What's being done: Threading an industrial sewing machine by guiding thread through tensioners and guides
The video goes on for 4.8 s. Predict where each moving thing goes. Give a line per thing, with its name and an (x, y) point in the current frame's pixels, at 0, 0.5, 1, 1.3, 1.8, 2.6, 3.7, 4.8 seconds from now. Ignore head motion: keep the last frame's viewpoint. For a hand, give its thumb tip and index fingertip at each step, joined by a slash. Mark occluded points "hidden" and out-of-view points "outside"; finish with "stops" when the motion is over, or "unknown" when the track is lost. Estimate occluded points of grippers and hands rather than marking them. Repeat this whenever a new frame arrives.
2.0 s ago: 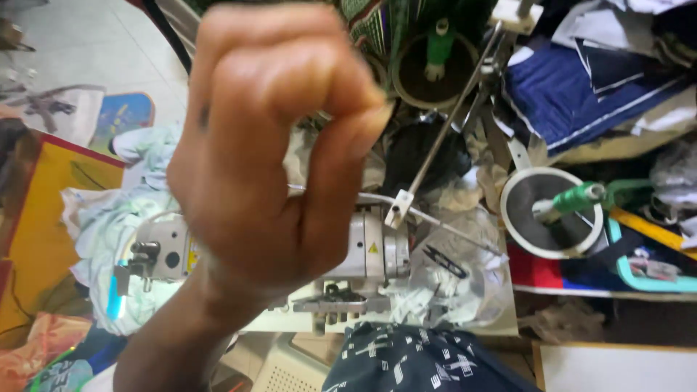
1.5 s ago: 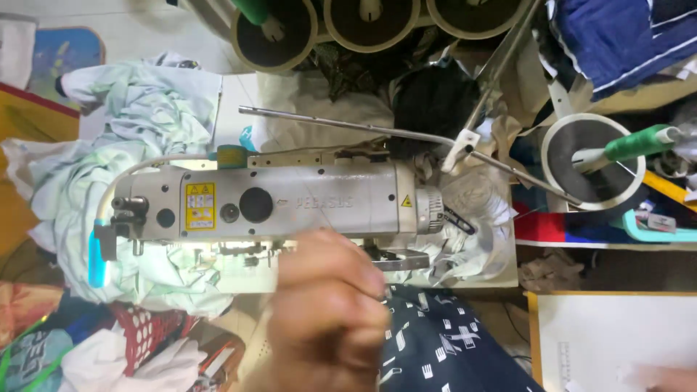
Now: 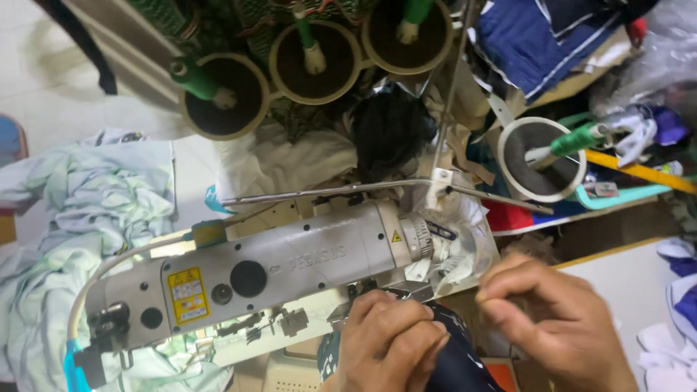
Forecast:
thin green sewing thread: (466, 314) (491, 277) (480, 267) (455, 269) (435, 267) (462, 252) (407, 285) (426, 266)
left hand: (445, 335)/(440, 327) (444, 312)/(440, 308) (436, 307)/(426, 305) (383, 306)/(375, 304) (333, 304)/(333, 296) (361, 311)/(359, 303) (373, 307)/(370, 303) (362, 304)/(361, 298)
right hand: (489, 306)/(484, 303) (540, 263)/(536, 250) (534, 242)/(525, 232) (517, 250)/(513, 238) (494, 259)/(496, 252) (503, 240)/(506, 235) (430, 279)/(426, 274) (451, 260)/(446, 254)

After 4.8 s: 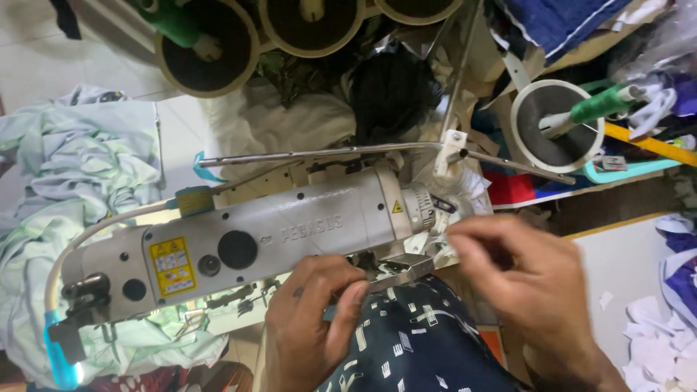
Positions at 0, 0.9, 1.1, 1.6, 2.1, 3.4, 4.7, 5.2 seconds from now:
thin green sewing thread: (430, 244) (513, 185) (523, 172) (521, 150) (519, 142) (510, 154) (435, 284) (439, 261)
left hand: (361, 284)/(359, 277) (462, 266)/(451, 258) (467, 254)/(453, 245) (497, 200)/(498, 173) (496, 181)/(504, 174) (500, 171)/(510, 171) (429, 297)/(432, 293) (380, 317)/(380, 300)
right hand: (457, 238)/(452, 230) (529, 186)/(525, 183) (536, 169)/(532, 172) (530, 148)/(532, 147) (526, 147)/(532, 147) (522, 148)/(524, 151) (442, 277)/(440, 275) (447, 261)/(445, 262)

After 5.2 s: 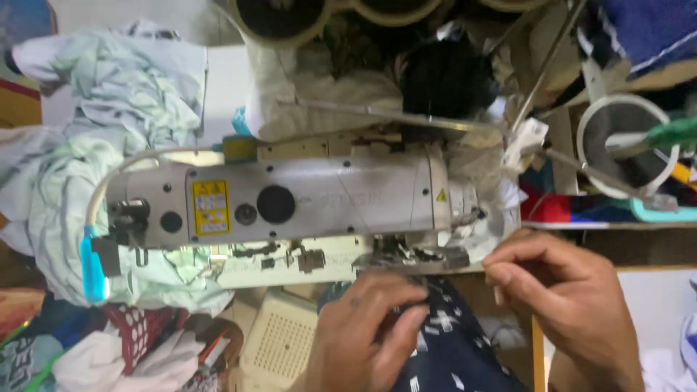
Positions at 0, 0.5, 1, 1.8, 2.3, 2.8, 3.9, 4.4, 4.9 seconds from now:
thin green sewing thread: (482, 265) (472, 254) (443, 264) (462, 265) (476, 263) (485, 249) (439, 255) stops
left hand: (421, 306)/(423, 289) (397, 324)/(398, 313) (427, 323)/(433, 301) (427, 339)/(429, 316) outside/(508, 387) outside (428, 323)/(431, 297) (432, 290)/(416, 271) (413, 309)/(406, 300)
right hand: (492, 266)/(488, 267) (482, 260)/(482, 256) (450, 266)/(450, 264) (470, 267)/(472, 259) (485, 264)/(488, 258) (495, 249)/(496, 241) (442, 250)/(449, 246) stops

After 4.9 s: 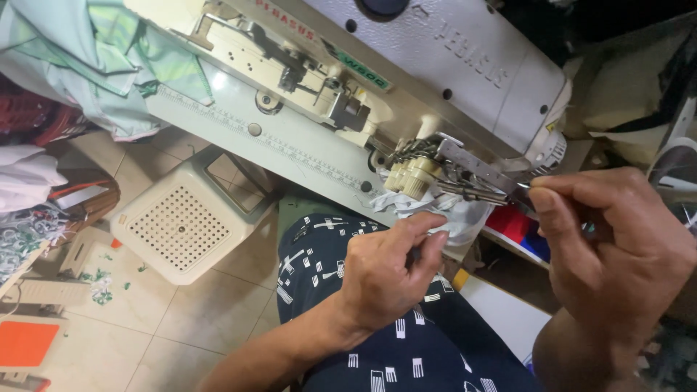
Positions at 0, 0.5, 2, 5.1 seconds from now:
thin green sewing thread: (527, 186) (522, 188) (468, 235) (420, 207)
left hand: (443, 235)/(442, 221) (489, 227)/(486, 201) (456, 252)/(463, 241) unknown
right hand: (538, 176)/(544, 179) (533, 182)/(541, 182) (516, 248)/(513, 223) (417, 216)/(418, 210)

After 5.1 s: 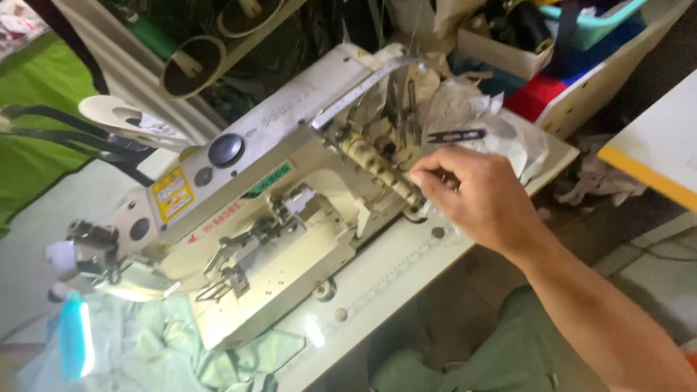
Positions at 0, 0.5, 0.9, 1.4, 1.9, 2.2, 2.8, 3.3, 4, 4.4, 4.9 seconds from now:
thin green sewing thread: (411, 174) (412, 176) (409, 163) (411, 168) (402, 169) (398, 148) (394, 146) (395, 150) (437, 169) (430, 172) (431, 197)
right hand: (416, 178)/(416, 177) (418, 180)/(416, 177) (417, 172)/(412, 168) (416, 179)/(415, 170) (408, 179)/(406, 168) (406, 162)/(403, 152) (403, 153)/(400, 141) (399, 158)/(402, 145) (436, 199)/(433, 199) (429, 185)/(425, 175) (436, 222)/(431, 222)

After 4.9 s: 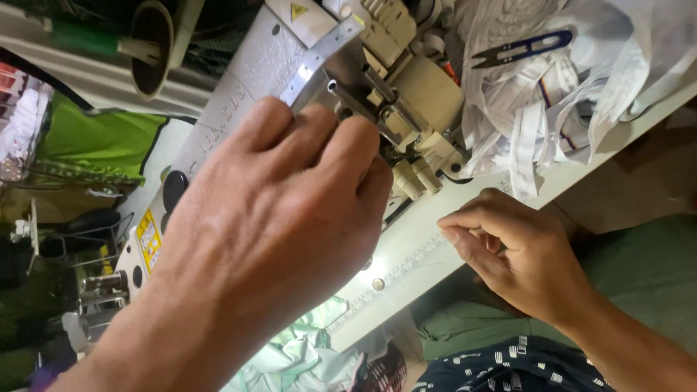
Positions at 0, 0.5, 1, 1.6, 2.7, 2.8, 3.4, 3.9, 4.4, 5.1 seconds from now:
thin green sewing thread: (427, 221) (440, 227) (450, 226) (417, 177) (446, 213) (445, 223) (403, 196) (398, 184) (391, 179) (397, 183)
left hand: (373, 156)/(354, 169) (354, 154)/(347, 157) (358, 162)/(342, 178) (372, 182)/(354, 182) (416, 300)/(395, 293) (433, 282)/(408, 253) (436, 237)/(435, 257) (401, 220)/(404, 220) (395, 216)/(397, 215) (396, 217)/(399, 231)
right hand: (450, 233)/(445, 229) (469, 240)/(461, 236) (477, 238)/(473, 235) (423, 186)/(418, 192) (455, 222)/(452, 213) (454, 241)/(451, 233) (409, 201)/(409, 181) (407, 172)/(404, 167) (405, 177)/(404, 173) (409, 169)/(409, 172)

